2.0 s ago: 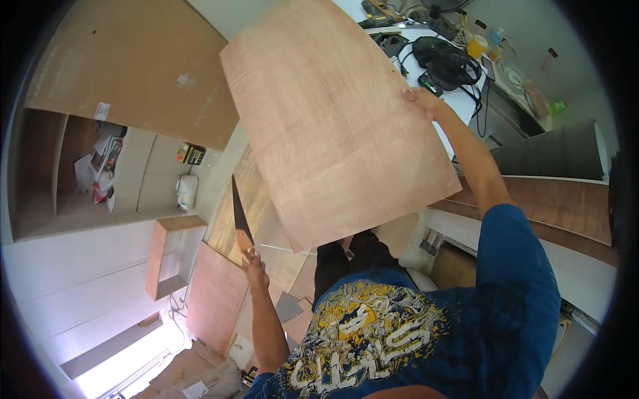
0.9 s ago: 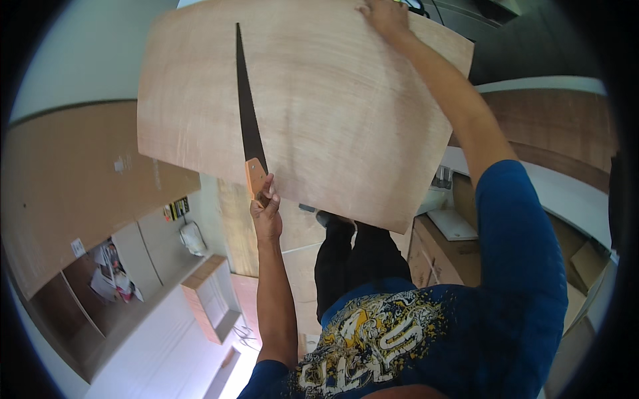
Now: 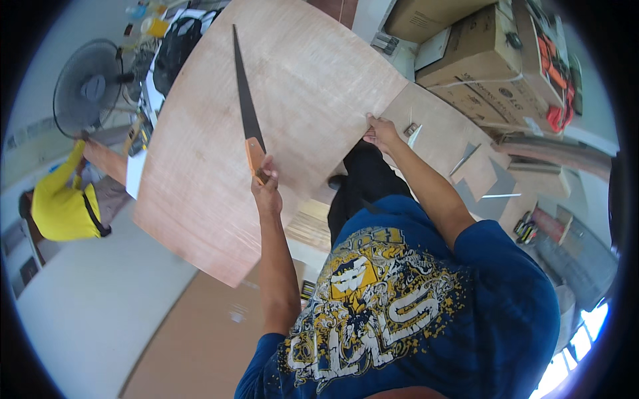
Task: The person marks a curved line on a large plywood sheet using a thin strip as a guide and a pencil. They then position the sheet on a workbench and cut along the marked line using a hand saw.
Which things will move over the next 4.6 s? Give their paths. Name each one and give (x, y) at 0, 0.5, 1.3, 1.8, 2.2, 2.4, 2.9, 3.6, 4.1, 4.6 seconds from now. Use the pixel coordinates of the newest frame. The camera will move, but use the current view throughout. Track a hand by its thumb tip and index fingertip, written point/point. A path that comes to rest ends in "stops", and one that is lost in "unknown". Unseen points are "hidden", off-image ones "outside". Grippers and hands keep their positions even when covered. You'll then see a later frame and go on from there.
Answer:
large plywood sheet: (262, 125) (251, 112) (226, 128) (222, 125) (225, 120) (230, 111) (238, 91) (238, 91) (240, 90) (244, 84)
hand saw with orange handle: (251, 125) (260, 99) (263, 119) (255, 128) (260, 137) (269, 112) (325, 42) (330, 45) (343, 41) (338, 32)
left hand: (276, 173)/(269, 172) (258, 159)/(253, 154) (255, 172)/(249, 172) (252, 182)/(246, 183) (247, 184)/(242, 187) (247, 160)/(245, 157) (301, 83)/(297, 65) (310, 85)/(306, 68) (331, 85)/(332, 63) (324, 66)/(323, 50)
right hand: (369, 115)/(368, 120) (356, 81)/(356, 90) (323, 107)/(325, 111) (322, 103)/(325, 104) (322, 111)/(326, 105) (324, 108)/(325, 108) (359, 35)/(361, 27) (356, 34)/(354, 26) (357, 35)/(357, 30) (355, 33)/(355, 34)

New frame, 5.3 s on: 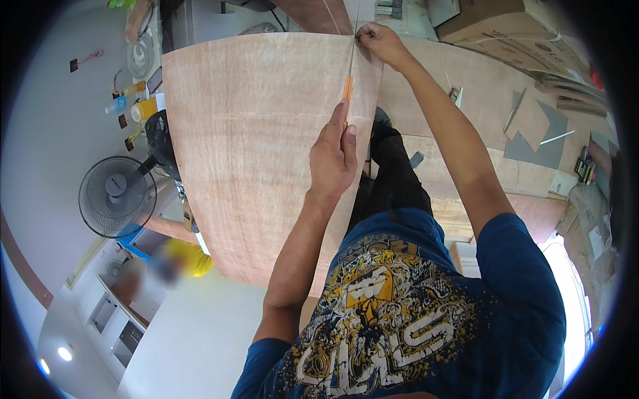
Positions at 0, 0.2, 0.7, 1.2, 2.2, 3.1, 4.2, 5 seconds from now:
hand saw with orange handle: (350, 70) (352, 71) (355, 71) (343, 69) (346, 110) (360, 63) (360, 75) (358, 77)
left hand: (351, 128)/(342, 104) (352, 128)/(343, 103) (361, 134)/(355, 109) (353, 122)/(343, 97) (340, 182)/(334, 157) (359, 112)/(353, 87) (353, 130)/(348, 103) (350, 130)/(347, 103)
right hand: (358, 37)/(358, 35) (358, 37)/(360, 35) (363, 36)/(363, 36) (364, 35)/(364, 36) (360, 36)/(360, 38) (362, 38)/(361, 36) (369, 40)/(370, 43) (368, 40)/(371, 42)

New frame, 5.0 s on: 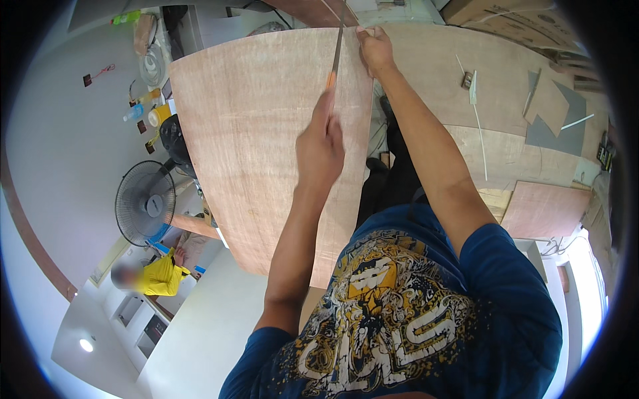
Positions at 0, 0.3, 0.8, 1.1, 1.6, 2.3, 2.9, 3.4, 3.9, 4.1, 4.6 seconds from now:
large plywood sheet: (274, 146) (274, 145) (277, 142) (279, 139) (286, 133) (286, 133) (287, 136) (288, 139) stops
hand saw with orange handle: (334, 66) (329, 88) (332, 98) (332, 41) (334, 43) (333, 70) (330, 74) (330, 55) (322, 44) (324, 102) (322, 93)
left hand: (333, 119)/(326, 93) (322, 152)/(316, 126) (333, 161)/(325, 131) (344, 91)/(339, 66) (355, 101)/(346, 66) (345, 133)/(338, 101) (345, 136)/(338, 101) (348, 115)/(340, 81) (340, 104)/(334, 72) (332, 171)/(329, 134) (336, 160)/(328, 121)
right hand: (356, 29)/(361, 31) (358, 29)/(362, 32) (363, 30)/(366, 33) (362, 29)/(364, 30) (372, 29)/(374, 32) (372, 29)/(372, 32) (370, 27)/(370, 29) stops

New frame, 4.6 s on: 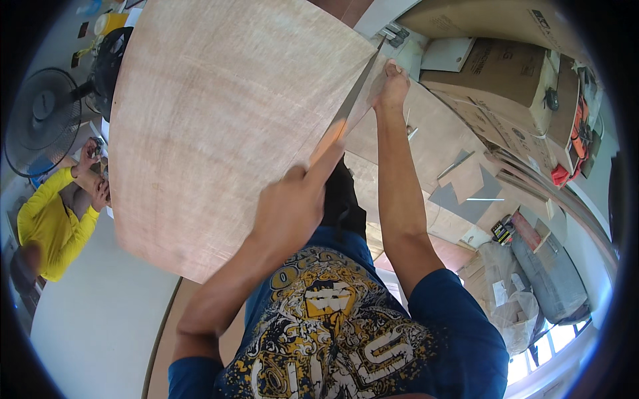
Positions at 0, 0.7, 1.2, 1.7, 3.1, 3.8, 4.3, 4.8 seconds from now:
large plywood sheet: (235, 125) (236, 122) (237, 121) (239, 121) (237, 112) (233, 110) (230, 117) (237, 116)
hand saw with orange handle: (346, 108) (346, 112) (342, 117) (341, 114) (388, 66) (363, 79) (379, 66) (339, 133)
left hand: (320, 182)/(338, 140) (314, 186)/(335, 145) (305, 194)/(325, 152) (307, 184)/(327, 146) (366, 99)/(372, 73) (331, 131)/(346, 104) (342, 116)/(360, 89) (304, 197)/(323, 166)
right hand: (391, 60)/(387, 62) (390, 60)/(387, 61) (391, 61)/(388, 63) (389, 59)/(387, 63) (375, 60)/(365, 65) (381, 58)/(373, 56) (376, 67)/(368, 67) (380, 79)/(374, 76)

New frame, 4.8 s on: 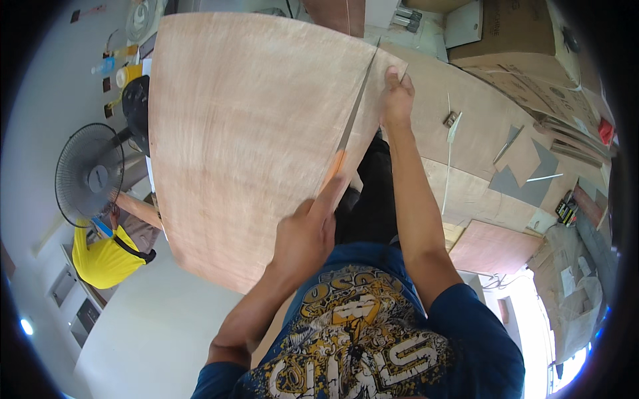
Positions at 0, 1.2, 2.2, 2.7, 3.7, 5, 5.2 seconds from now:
large plywood sheet: (262, 135) (261, 142) (261, 139) (259, 142) (264, 153) (261, 142) (259, 132)
hand saw with orange handle: (348, 132) (346, 134) (349, 104) (364, 68) (361, 77) (351, 98) (354, 108)
left hand: (326, 203)/(337, 169) (331, 214)/(343, 173) (336, 180)/(346, 138) (353, 134)/(361, 93) (353, 146)/(361, 103) (337, 184)/(342, 140) (333, 193)/(335, 158)
right hand: (391, 66)/(385, 65) (397, 62)/(392, 60) (395, 54)/(389, 51) (393, 53)/(388, 52) (394, 51)/(388, 47) (397, 50)/(392, 47) (389, 51)/(385, 48)

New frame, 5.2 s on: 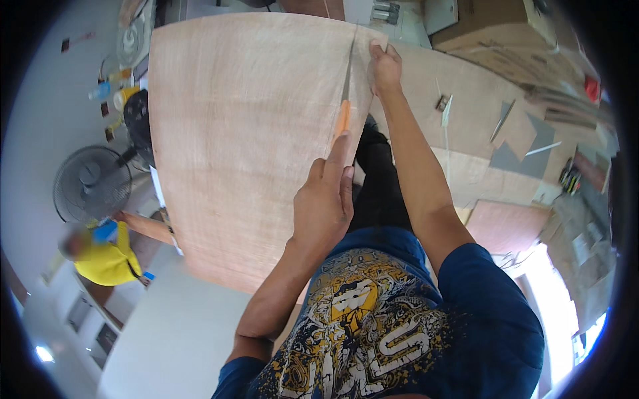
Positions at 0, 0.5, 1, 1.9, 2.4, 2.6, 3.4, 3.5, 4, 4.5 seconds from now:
large plywood sheet: (260, 132) (262, 126) (258, 135) (261, 130) (264, 136) (265, 139) (265, 152) stops
hand saw with orange handle: (346, 92) (355, 99) (360, 41) (345, 117) (344, 111) (346, 92) (353, 57) (351, 75) (350, 52) (348, 61)
left hand: (337, 172)/(335, 138) (366, 184)/(366, 150) (351, 92)/(347, 60) (335, 200)/(331, 159) (341, 187)/(337, 145) (341, 154)/(339, 115) (358, 114)/(353, 77) (357, 137)/(351, 98) (353, 111)/(349, 74) (341, 122)/(339, 90)

